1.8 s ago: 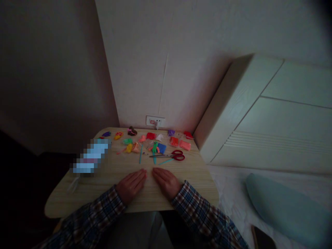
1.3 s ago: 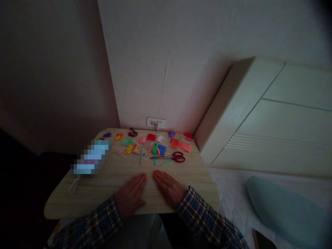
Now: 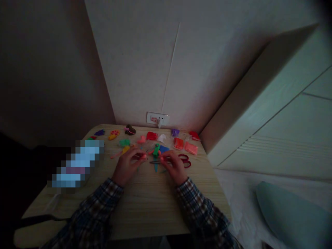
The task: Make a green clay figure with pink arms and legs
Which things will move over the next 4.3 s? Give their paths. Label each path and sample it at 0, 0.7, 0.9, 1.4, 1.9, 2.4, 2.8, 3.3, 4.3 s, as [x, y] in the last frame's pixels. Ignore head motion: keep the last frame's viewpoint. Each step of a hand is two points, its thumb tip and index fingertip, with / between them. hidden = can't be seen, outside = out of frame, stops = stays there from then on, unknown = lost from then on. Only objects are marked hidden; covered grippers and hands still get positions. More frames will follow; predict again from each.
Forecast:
small pink clay roll: [145, 157] [147, 152] [147, 153] [142, 151] [144, 152] [144, 150] [142, 150] [144, 147] [136, 146]
small pink clay roll: [161, 158] [164, 157] [162, 154] [165, 152] [166, 152] [165, 152] [166, 154] [169, 147] [165, 152]
left hand: [147, 156]/[147, 155] [148, 150]/[148, 154] [150, 152]/[146, 154] [144, 150]/[141, 152] [146, 150]/[144, 152] [145, 148]/[145, 153] [147, 150]/[143, 149] [146, 148]/[143, 147] [139, 145]/[138, 146]
right hand: [160, 160]/[160, 159] [159, 157]/[165, 157] [161, 154]/[161, 154] [164, 152]/[161, 152] [165, 151]/[161, 152] [163, 153]/[161, 153] [163, 153]/[167, 154] [164, 146]/[166, 149] [163, 151]/[162, 151]

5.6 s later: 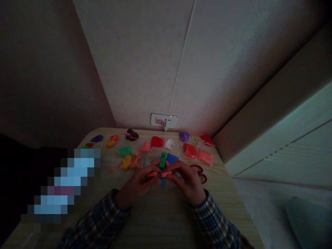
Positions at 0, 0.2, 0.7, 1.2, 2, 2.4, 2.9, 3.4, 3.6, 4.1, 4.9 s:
small pink clay roll: [153, 174] [152, 177] [148, 178] [145, 178] [147, 178] [146, 177] [145, 177] [147, 176] [145, 176] [146, 177] [148, 178]
small pink clay roll: [165, 174] [164, 179] [163, 181] [163, 181] [164, 182] [163, 179] [163, 181] [163, 182] [163, 182] [163, 183] [164, 184]
left hand: [163, 179]/[164, 179] [164, 181]/[162, 183] [164, 182]/[159, 185] [164, 182]/[155, 184] [164, 181]/[161, 183] [163, 178]/[159, 182] [163, 179]/[157, 183] [163, 180]/[162, 181] [163, 180]/[160, 182] [163, 181]/[161, 183] [163, 181]/[158, 183]
right hand: [165, 176]/[164, 175] [163, 180]/[158, 181] [162, 183]/[160, 179] [162, 183]/[159, 179] [162, 183]/[159, 180] [166, 180]/[163, 176] [163, 181]/[160, 176] [165, 182]/[160, 178] [164, 184]/[159, 178] [161, 184]/[159, 179] [162, 184]/[160, 182]

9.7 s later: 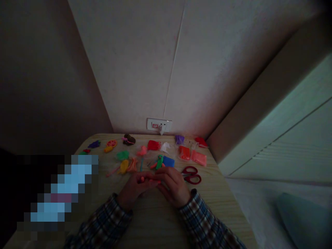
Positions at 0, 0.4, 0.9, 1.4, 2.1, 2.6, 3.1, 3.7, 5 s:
small pink clay roll: [142, 179] [143, 180] [142, 179] [142, 179] [141, 177] [142, 177] [143, 179] [140, 176] [152, 169]
small pink clay roll: [157, 182] [159, 184] [157, 182] [158, 182] [159, 179] [160, 181] [161, 182] [159, 179] [163, 175]
left hand: [161, 183]/[155, 185] [160, 183]/[155, 186] [159, 181]/[151, 186] [158, 180]/[158, 182] [158, 178]/[154, 183] [157, 179]/[154, 183] [158, 182]/[157, 184] [156, 178]/[156, 179] [154, 172]/[157, 174]
right hand: [156, 183]/[151, 178] [157, 184]/[152, 181] [157, 184]/[154, 178] [159, 182]/[156, 180] [158, 181]/[157, 177] [158, 182]/[155, 178] [159, 182]/[155, 179] [161, 181]/[158, 177] [165, 175]/[165, 178]

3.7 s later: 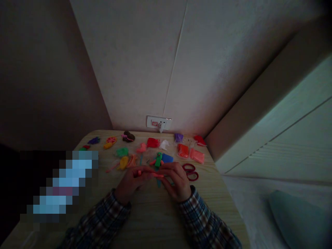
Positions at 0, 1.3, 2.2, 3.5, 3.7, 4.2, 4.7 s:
small pink clay roll: [140, 172] [150, 166] [146, 166] [154, 176] stops
small pink clay roll: [158, 176] [161, 171] [159, 169] [153, 185] stops
left hand: [155, 174]/[154, 176] [153, 169]/[156, 171] [152, 166]/[157, 165] [158, 176]/[157, 180] [158, 178]/[157, 174] [156, 177]/[156, 177] [155, 176]/[156, 176]
right hand: [159, 177]/[156, 174] [163, 172]/[164, 175] [162, 171]/[160, 175] [157, 177]/[156, 175] [160, 175]/[158, 174] stops

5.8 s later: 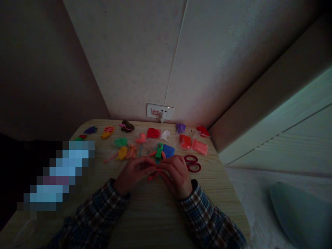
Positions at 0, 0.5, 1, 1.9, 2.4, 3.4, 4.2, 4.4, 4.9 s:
small pink clay roll: [157, 169] [149, 161] [145, 155] [154, 165] [153, 164] [152, 165] [150, 165] [155, 168] [155, 168]
small pink clay roll: [152, 177] [152, 177] [151, 178] [160, 165] [161, 163] [162, 166] [157, 173] [157, 176] [157, 177]
left hand: [158, 168]/[156, 170] [154, 161]/[152, 162] [150, 158]/[149, 153] [155, 162]/[155, 163] [155, 164]/[156, 163] [155, 164]/[154, 167] [157, 170]/[159, 171] stops
right hand: [158, 170]/[155, 167] [156, 170]/[154, 161] [152, 175]/[152, 175] [159, 166]/[160, 165] [160, 166]/[160, 162] [163, 166]/[165, 159] [157, 176]/[161, 164] [157, 174]/[158, 166] [156, 172]/[155, 180]

